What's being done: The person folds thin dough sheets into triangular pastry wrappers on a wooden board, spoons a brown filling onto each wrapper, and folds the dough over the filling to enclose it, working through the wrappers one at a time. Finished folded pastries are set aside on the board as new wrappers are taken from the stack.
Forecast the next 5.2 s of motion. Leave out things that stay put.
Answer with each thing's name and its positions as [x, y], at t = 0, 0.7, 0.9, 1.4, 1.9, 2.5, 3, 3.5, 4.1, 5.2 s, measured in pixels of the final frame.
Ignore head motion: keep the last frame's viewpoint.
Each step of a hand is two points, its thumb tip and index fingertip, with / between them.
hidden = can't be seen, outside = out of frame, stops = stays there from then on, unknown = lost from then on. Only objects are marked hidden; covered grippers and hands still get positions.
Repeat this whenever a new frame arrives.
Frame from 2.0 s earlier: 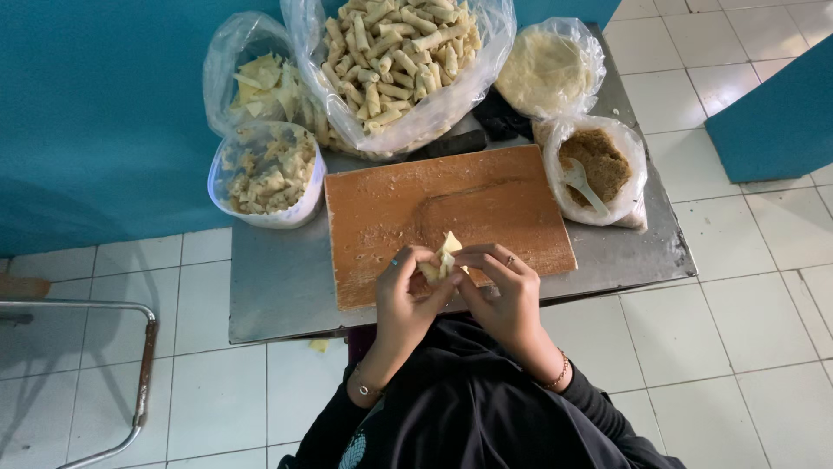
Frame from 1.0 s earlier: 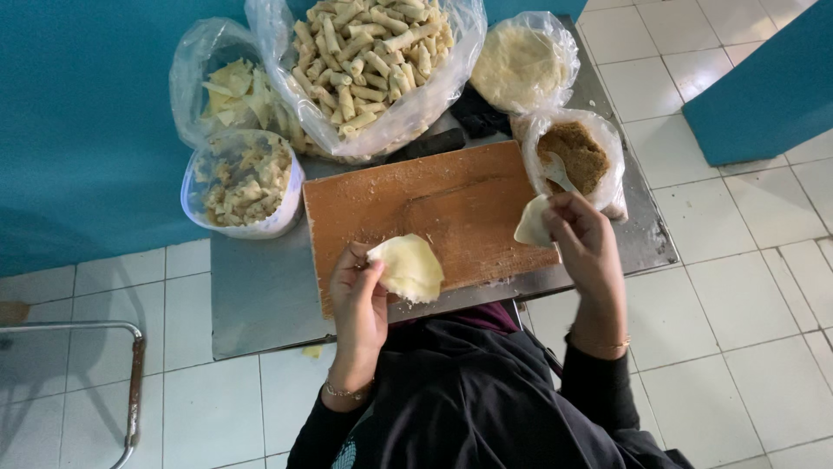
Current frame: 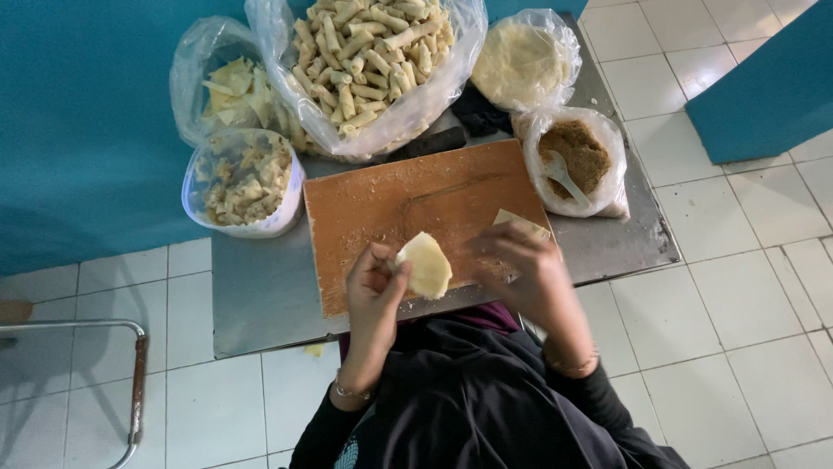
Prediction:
stack of yellow dough sheets: [424, 266] [435, 274] [409, 274] [399, 264] [424, 269] [431, 274] [352, 268] [344, 258] [413, 274] [428, 274]
triangular dough wrapper: hidden [451, 241] [505, 222] [442, 249] [449, 245] stops
triangular dough wrapper: hidden hidden hidden hidden hidden hidden [500, 211] [387, 251] stops
left hand: [408, 262]/[399, 267] [429, 278]/[416, 267] [398, 268]/[390, 260] [381, 261]/[373, 260] [419, 272]/[416, 272] [431, 275]/[415, 276] [345, 272]/[328, 275] [335, 264]/[320, 268] [408, 275]/[412, 272] [424, 285]/[413, 278]
right hand: [471, 269]/[468, 247] [469, 250]/[463, 248] [515, 216]/[514, 209] [442, 286]/[443, 264] [437, 289]/[440, 268] [448, 272]/[444, 270] [520, 195]/[513, 195] [380, 291]/[382, 276] [428, 280]/[425, 266] [436, 287]/[438, 273]

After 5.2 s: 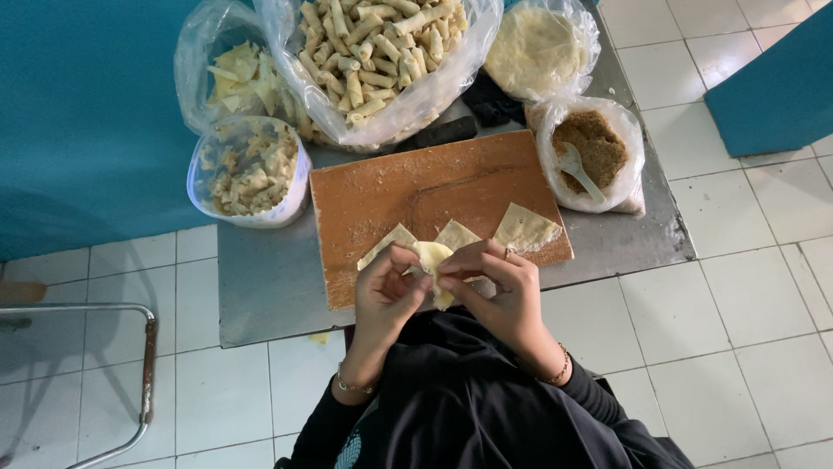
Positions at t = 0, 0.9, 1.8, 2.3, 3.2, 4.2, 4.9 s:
stack of yellow dough sheets: [435, 267] [444, 276] [433, 262] [428, 266] [409, 268] [430, 268] [411, 274]
triangular dough wrapper: hidden hidden hidden [473, 240] [499, 181] stops
left hand: [430, 278]/[420, 271] [451, 303]/[445, 302] [436, 273]/[443, 262] [408, 279]/[408, 276] [396, 270]/[383, 258] [429, 279]/[412, 236] [408, 271]/[389, 249]
right hand: [442, 281]/[444, 267] [467, 287]/[460, 284] [450, 272]/[450, 261] [499, 237]/[481, 226] [472, 224]/[473, 207] [461, 248]/[457, 246] [487, 248]/[465, 228]

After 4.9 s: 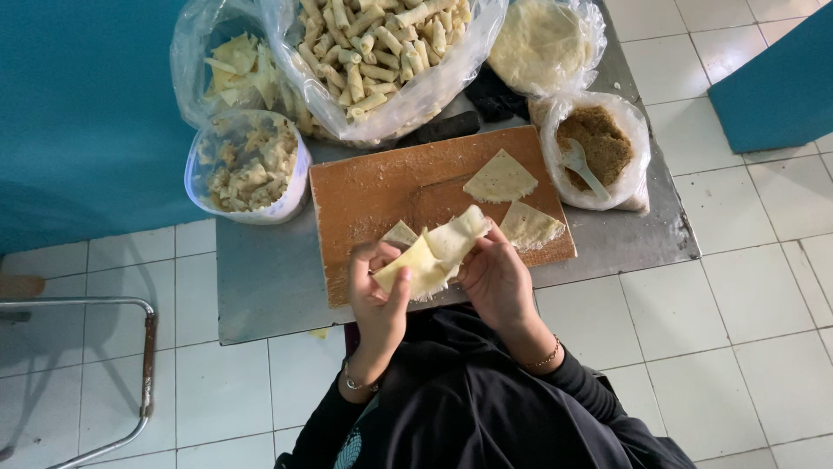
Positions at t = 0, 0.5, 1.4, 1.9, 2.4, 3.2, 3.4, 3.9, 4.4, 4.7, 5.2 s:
stack of yellow dough sheets: [411, 271] [350, 265] [293, 270] [283, 273] [271, 276] stops
torn triangular dough wrapper: [457, 236] [479, 224] [387, 190] [385, 191] [391, 195] [397, 191] [395, 193] [400, 192] [398, 191] [399, 192] [407, 186]
left hand: [409, 268]/[390, 246] [339, 269]/[318, 255] [287, 259]/[286, 242] [306, 245]/[306, 230] [381, 207]/[389, 192] [367, 211]/[391, 182] [369, 212]/[391, 185] [368, 209]/[392, 182] [392, 203]/[400, 191] [388, 201]/[399, 184] [390, 208]/[404, 192]
right hand: [488, 246]/[467, 224] [514, 221]/[492, 193] [419, 201]/[403, 187] [410, 198]/[395, 188] [410, 205]/[401, 189] [415, 204]/[411, 192] [410, 208]/[399, 194] [416, 215]/[414, 206] [411, 208]/[410, 192] [417, 203]/[408, 189] [433, 219]/[417, 207]

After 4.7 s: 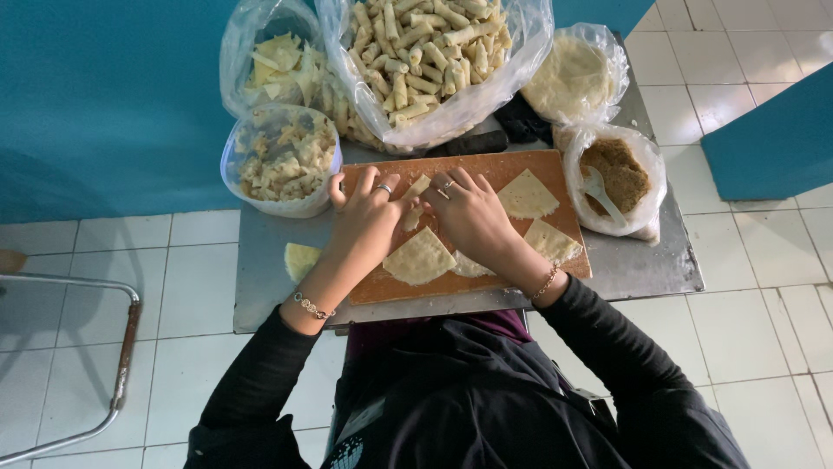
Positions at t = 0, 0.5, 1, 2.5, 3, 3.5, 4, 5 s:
left hand: [404, 209]/[416, 194] [404, 216]/[421, 202] [403, 223]/[421, 203] [408, 265]/[404, 269] [431, 239]/[425, 217] [437, 241]/[427, 208] stops
right hand: [432, 213]/[425, 199] [447, 230]/[433, 217] [457, 228]/[435, 212] [286, 190]/[278, 170] [438, 174]/[419, 152] [463, 202]/[433, 178] [456, 206]/[431, 177] [464, 206]/[428, 177]

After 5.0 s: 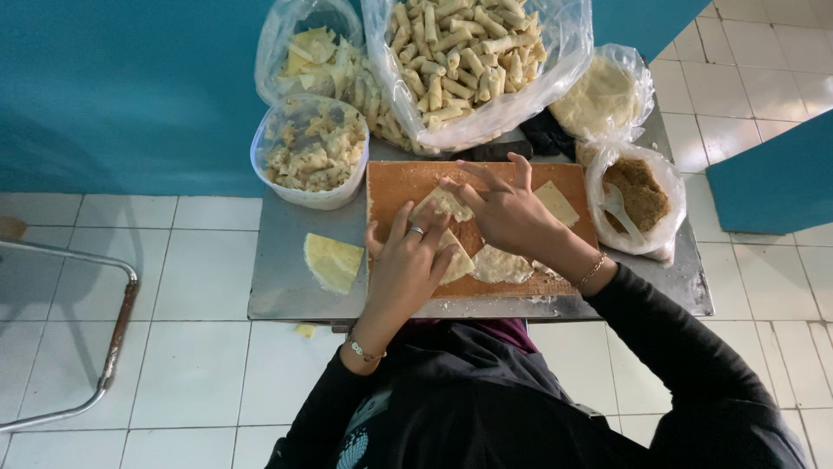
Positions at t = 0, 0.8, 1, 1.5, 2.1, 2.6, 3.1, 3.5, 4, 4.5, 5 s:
left hand: [454, 249]/[444, 212] [453, 246]/[443, 210] [455, 247]/[446, 213] [458, 245]/[446, 217] [463, 245]/[448, 213] [461, 246]/[444, 224] [427, 261]/[426, 252] [441, 277]/[440, 257] stops
right hand: [478, 213]/[445, 181] [478, 215]/[464, 202] [471, 215]/[449, 196] [338, 185]/[322, 163] [346, 176]/[328, 151] [326, 176]/[308, 147] [466, 229]/[450, 204] [479, 273]/[454, 249] [483, 276]/[460, 250] [486, 271]/[457, 239] [487, 272]/[459, 239]

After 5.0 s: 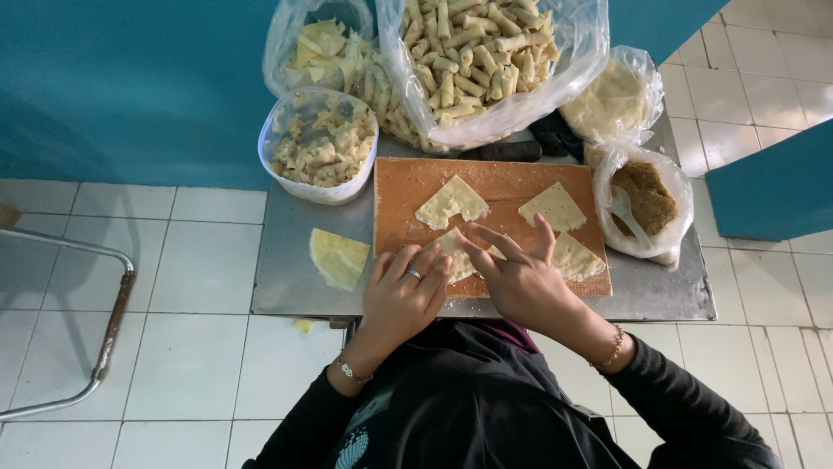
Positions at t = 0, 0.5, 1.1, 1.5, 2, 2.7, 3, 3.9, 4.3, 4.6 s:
left hand: [444, 276]/[444, 257] [441, 279]/[439, 266] [450, 278]/[445, 270] [450, 279]/[444, 270] [443, 276]/[438, 270] [492, 295]/[494, 272] [493, 296]/[496, 272] [491, 297]/[494, 275] [492, 299]/[493, 277] [491, 300]/[489, 284]
right hand: [490, 272]/[463, 238] [488, 285]/[470, 263] [300, 170]/[310, 160] [300, 164]/[310, 147] [478, 202]/[468, 169] [519, 279]/[503, 244] [534, 283]/[511, 248] [508, 305]/[507, 249] [520, 285]/[522, 244] [533, 287]/[524, 248]

